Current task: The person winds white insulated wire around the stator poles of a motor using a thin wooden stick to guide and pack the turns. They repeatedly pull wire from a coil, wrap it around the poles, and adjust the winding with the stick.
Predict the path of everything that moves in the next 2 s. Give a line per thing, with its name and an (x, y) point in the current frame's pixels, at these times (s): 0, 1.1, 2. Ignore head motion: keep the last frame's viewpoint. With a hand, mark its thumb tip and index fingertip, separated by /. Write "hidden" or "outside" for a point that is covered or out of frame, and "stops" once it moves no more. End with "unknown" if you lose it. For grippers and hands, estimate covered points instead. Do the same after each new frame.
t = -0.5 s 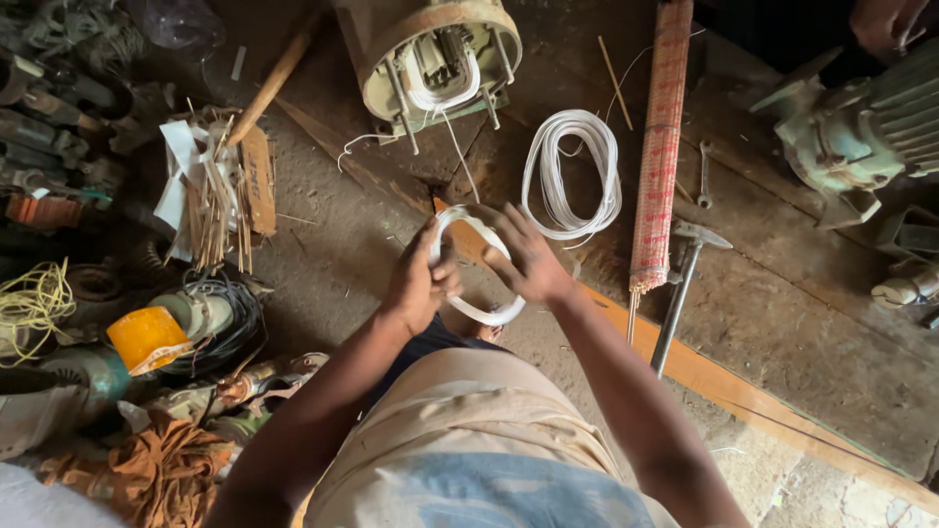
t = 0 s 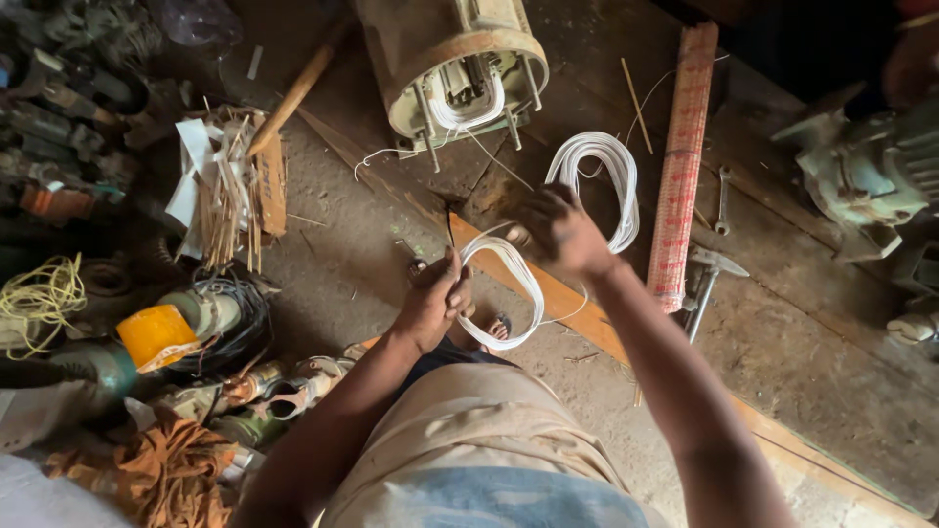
coil of white insulated wire: (499, 292) (504, 246) (519, 242)
left hand: (450, 252)/(467, 277) (481, 194)/(501, 160) (480, 180)/(517, 165)
right hand: (516, 246)/(511, 218) (514, 248)/(544, 185) (524, 314)/(556, 238)

